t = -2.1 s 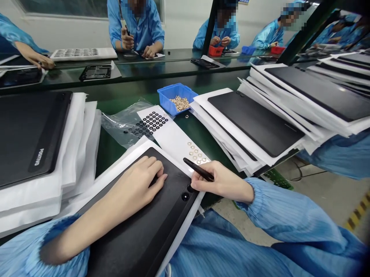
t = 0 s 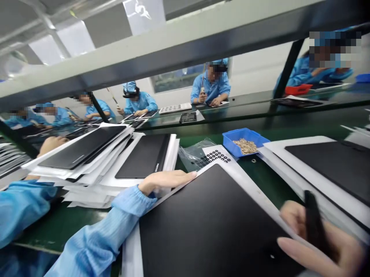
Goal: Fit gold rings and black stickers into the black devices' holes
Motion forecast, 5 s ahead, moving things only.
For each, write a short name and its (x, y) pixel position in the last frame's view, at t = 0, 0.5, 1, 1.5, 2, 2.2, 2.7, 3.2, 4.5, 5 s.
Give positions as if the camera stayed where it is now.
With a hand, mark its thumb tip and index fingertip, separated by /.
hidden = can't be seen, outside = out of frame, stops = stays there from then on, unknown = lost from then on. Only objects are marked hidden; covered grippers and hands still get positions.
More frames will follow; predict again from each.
black tweezers: hidden hidden (320, 203) (291, 194) (298, 227) (302, 236) (303, 238) (304, 238) (322, 274) (295, 226)
black tablet shell on white foam sheet: (217, 231) (142, 150) (146, 154) stops
left hand: (198, 179)/(189, 192) (139, 136)/(136, 141) (179, 151)/(181, 143) (250, 208)/(255, 209) (243, 212)/(248, 211) (234, 248)/(250, 250) (233, 253)/(260, 258) (232, 254)/(259, 258) (240, 248)/(244, 243) (237, 243)/(241, 242)

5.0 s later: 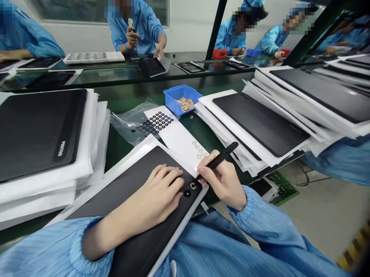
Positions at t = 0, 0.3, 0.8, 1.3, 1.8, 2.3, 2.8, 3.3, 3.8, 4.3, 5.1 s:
black tweezers: (218, 160) (224, 172) (218, 153) (219, 167) (225, 64) (188, 69) (168, 86) (136, 120) (140, 118) (140, 121) (141, 122)
gold ring: (193, 185) (192, 185) (192, 186) (192, 185) (184, 83) hidden hidden hidden hidden hidden hidden
clear plastic bag of black stickers: (133, 125) (133, 125) (133, 125) (133, 125) (133, 125) (133, 125) (133, 125) (132, 125) (138, 123) (139, 118) (138, 114)
left hand: (180, 191)/(183, 188) (179, 191)/(182, 189) (179, 190)/(181, 192) (179, 190)/(182, 191) (178, 192)/(180, 193) (144, 150)/(146, 149) (129, 138)/(124, 136) (122, 130)/(115, 127) (128, 124)/(122, 123) (136, 123)/(132, 122) (138, 124)/(135, 123)
right hand: (200, 169)/(200, 174) (205, 177)/(206, 178) (198, 161)/(200, 165) (198, 175)/(200, 179) (198, 67)/(196, 69) (185, 76)/(182, 77) (160, 91)/(162, 91) (136, 128)/(137, 124) (141, 123)/(142, 120) (137, 122)/(138, 119) (136, 125)/(141, 126)

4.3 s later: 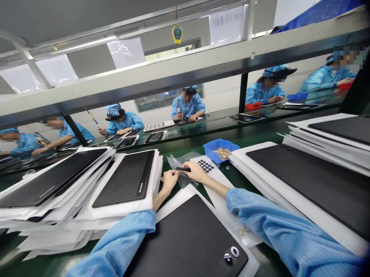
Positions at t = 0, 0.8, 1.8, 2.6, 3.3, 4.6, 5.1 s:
black tweezers: (183, 169) (183, 170) (240, 224) (240, 238) (248, 229) hidden (261, 202)
black tablet shell on white foam sheet: (188, 242) (188, 242) (188, 242) (188, 242) (181, 258) (227, 229) (168, 192)
left hand: (180, 171)/(177, 170) (181, 172)/(179, 171) (202, 200)/(199, 200) (203, 201)/(201, 205) (196, 192)/(191, 192) (186, 191)/(184, 203) unknown
right hand: (181, 170)/(182, 168) (180, 173)/(183, 173) (238, 244)/(236, 247) (241, 249)/(250, 254) (238, 233)/(252, 247) unknown

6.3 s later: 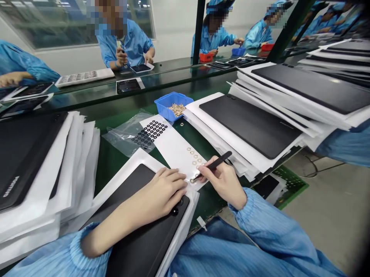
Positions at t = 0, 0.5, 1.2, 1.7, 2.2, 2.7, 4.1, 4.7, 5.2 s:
black tweezers: (213, 165) (206, 178) (206, 179) (207, 182) (210, 187) (212, 192) (149, 143) (137, 136) (139, 131)
gold ring: (192, 181) (179, 199) (178, 200) (179, 200) (182, 201) (178, 200) hidden hidden hidden
clear plastic bag of black stickers: (128, 136) (128, 136) (128, 136) (128, 136) (128, 136) (128, 136) (128, 136) (119, 130) (120, 131)
left hand: (186, 189)/(190, 188) (158, 215)/(175, 207) (153, 223)/(180, 211) (152, 222)/(180, 205) (161, 218)/(182, 202) (157, 209)/(175, 199) (132, 150)/(127, 147) (130, 142)/(133, 146) (131, 142)/(134, 144)
right hand: (198, 165)/(204, 170) (192, 179)/(194, 187) (192, 182)/(194, 188) (192, 186)/(193, 190) (197, 189)/(196, 187) (193, 196)/(195, 195) (142, 149)/(147, 147) (130, 143)/(133, 142) (132, 136)/(134, 133)

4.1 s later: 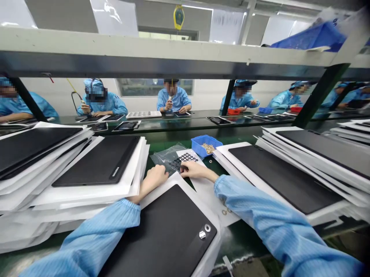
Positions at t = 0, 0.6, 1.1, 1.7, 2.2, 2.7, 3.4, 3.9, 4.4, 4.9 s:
black tweezers: (184, 168) (175, 161) (177, 158) (174, 162) (180, 153) (219, 209) (217, 215) (245, 210) (233, 209) (233, 211)
left hand: (170, 170)/(167, 167) (171, 164)/(171, 168) (171, 164)/(172, 166) (172, 165)/(172, 167) (170, 169)/(163, 169) (190, 196)/(183, 199) (191, 197)/(183, 203) (196, 230)/(206, 226) (194, 233)/(210, 230) (196, 234)/(208, 230)
right hand: (178, 172)/(181, 172) (169, 165)/(171, 165) (172, 160)/(173, 158) (169, 166)/(172, 168) (175, 161)/(178, 166) (211, 222)/(214, 228) (212, 224)/(218, 230) (229, 204)/(220, 218) (217, 213)/(216, 213) (216, 214)/(215, 216)

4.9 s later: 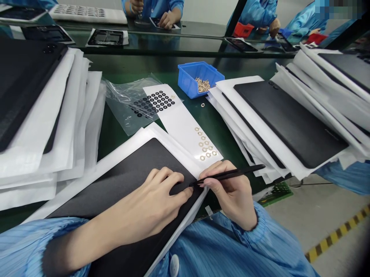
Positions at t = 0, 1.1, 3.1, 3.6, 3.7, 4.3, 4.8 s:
black tweezers: (230, 174) (165, 98) (246, 136) (234, 145) (234, 144) (231, 171) (230, 170)
black tablet shell on white foam sheet: (128, 204) (142, 207) outside stops
gold ring: hidden hidden (205, 161) (208, 157) (207, 157) (199, 188) (197, 186)
left hand: (177, 200)/(192, 192) (150, 154)/(152, 146) (61, 93)/(62, 62) (189, 164)/(194, 161) (189, 164)/(195, 161) (176, 177)/(190, 172) (167, 200)/(193, 196)
right hand: (205, 177)/(204, 179) (156, 113)/(161, 120) (232, 123)/(218, 148) (217, 143)/(221, 147) (216, 142)/(220, 147) (216, 167)/(215, 175) (215, 171)/(216, 176)

